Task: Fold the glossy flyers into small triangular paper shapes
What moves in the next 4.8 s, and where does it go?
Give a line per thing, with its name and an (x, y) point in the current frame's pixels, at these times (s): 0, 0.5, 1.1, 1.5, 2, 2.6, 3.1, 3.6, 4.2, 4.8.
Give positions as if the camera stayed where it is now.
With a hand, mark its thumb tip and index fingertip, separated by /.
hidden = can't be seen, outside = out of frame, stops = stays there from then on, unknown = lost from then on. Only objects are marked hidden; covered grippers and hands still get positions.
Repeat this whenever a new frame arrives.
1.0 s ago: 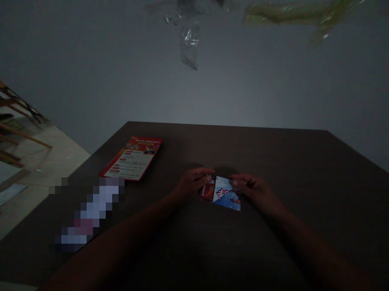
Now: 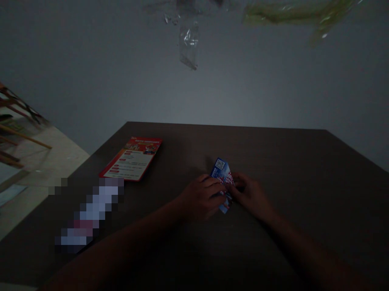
folded blue and red glossy flyer: (222, 182) (221, 189) (220, 187) (219, 188) stops
left hand: (220, 206)/(227, 201) (217, 212)/(225, 206) (218, 194)/(215, 195) (215, 190)/(211, 190) (214, 189)/(209, 191) (211, 189)/(207, 191) (210, 190)/(208, 191) (210, 190)/(208, 191) (210, 190)/(208, 191) (214, 191)/(209, 187)
right hand: (228, 186)/(226, 180) (230, 189)/(224, 182) (233, 199)/(228, 197) (230, 202)/(225, 200) (229, 203)/(227, 202) (227, 206)/(218, 190) (226, 207)/(216, 186) (226, 206)/(216, 187) (226, 206)/(217, 182) (226, 207)/(215, 186)

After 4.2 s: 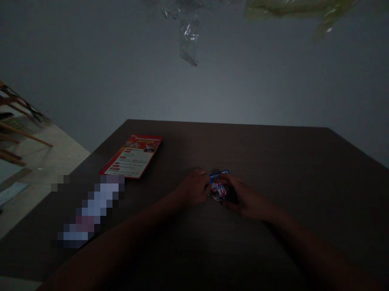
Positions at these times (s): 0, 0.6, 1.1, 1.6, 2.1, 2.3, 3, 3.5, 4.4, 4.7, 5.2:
left hand: (211, 187)/(208, 188) (215, 188)/(210, 184) (214, 193)/(207, 179) (199, 192)/(201, 179) (221, 202)/(213, 180) (223, 204)/(215, 182) (224, 206)/(213, 182) (218, 204)/(213, 183) (218, 212)/(219, 185) (214, 207)/(217, 194) (212, 206)/(217, 194)
right hand: (227, 203)/(218, 179) (226, 204)/(216, 183) (226, 204)/(216, 184) (225, 204)/(216, 184) (225, 205)/(217, 185) (226, 206)/(217, 184) (224, 206)/(220, 180) (231, 183)/(228, 172) (228, 196)/(221, 188) (225, 203)/(218, 188) (227, 202)/(220, 190)

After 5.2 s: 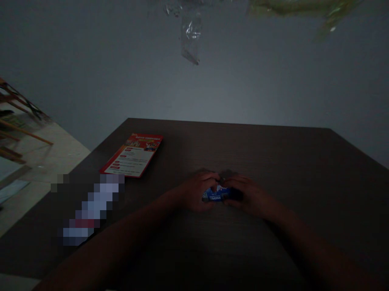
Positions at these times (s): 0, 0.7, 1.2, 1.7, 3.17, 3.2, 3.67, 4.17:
left hand: (213, 206)/(218, 194) (213, 201)/(216, 193) (215, 205)/(217, 192) (217, 200)/(217, 191) (215, 187)/(209, 184) (215, 187)/(209, 184) (217, 186)/(208, 184) (210, 186)/(199, 186)
right hand: (228, 203)/(221, 190) (227, 200)/(222, 190) (226, 200)/(223, 190) (227, 199)/(223, 190) (226, 185)/(226, 185) (226, 185)/(226, 184) (222, 185)/(225, 180) (224, 185)/(228, 175)

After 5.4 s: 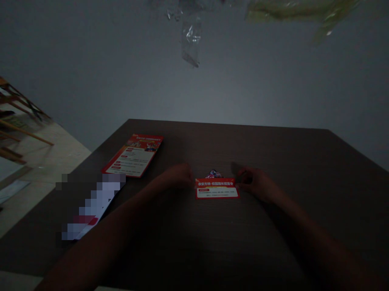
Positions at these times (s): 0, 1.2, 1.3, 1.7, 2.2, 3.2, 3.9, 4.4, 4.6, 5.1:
right hand: (238, 186)/(238, 179) (234, 186)/(232, 181) (233, 186)/(232, 181) (234, 186)/(232, 181) (233, 186)/(231, 181) (227, 188)/(227, 182) (227, 188)/(227, 184) (228, 188)/(229, 184) (229, 187)/(230, 183) (231, 180)/(233, 175)

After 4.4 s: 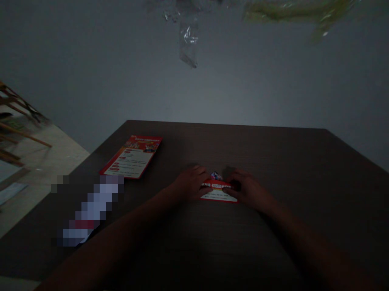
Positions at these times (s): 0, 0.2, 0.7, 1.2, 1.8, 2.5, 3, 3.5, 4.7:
folded blue and red glossy flyer: (217, 188) (217, 188) (221, 188) (222, 186) (218, 168) (219, 170) (221, 173) (224, 184) (216, 183)
left hand: (212, 190)/(211, 180) (212, 190)/(212, 180) (221, 201)/(220, 180) (214, 187)/(216, 185) (212, 176)/(208, 174) (212, 172)/(210, 163) (206, 176)/(208, 159) (213, 192)/(223, 183) (207, 190)/(206, 189)
right hand: (226, 189)/(227, 185) (228, 188)/(228, 184) (229, 181)/(231, 176) (227, 182)/(229, 177) (233, 176)/(229, 173) (231, 179)/(230, 178) (234, 175)/(232, 166) (230, 180)/(226, 175) (228, 192)/(224, 191)

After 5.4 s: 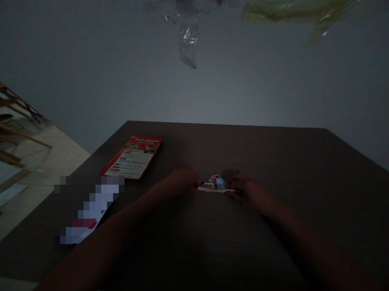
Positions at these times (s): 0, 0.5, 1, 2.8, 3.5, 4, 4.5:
left hand: (197, 192)/(197, 190) (198, 192)/(198, 189) (215, 192)/(204, 189) unknown
right hand: (230, 193)/(226, 193) (229, 193)/(225, 191) (226, 190)/(228, 191) (239, 191)/(244, 193) (241, 191)/(243, 190) (231, 191)/(230, 183) (231, 188)/(230, 182)

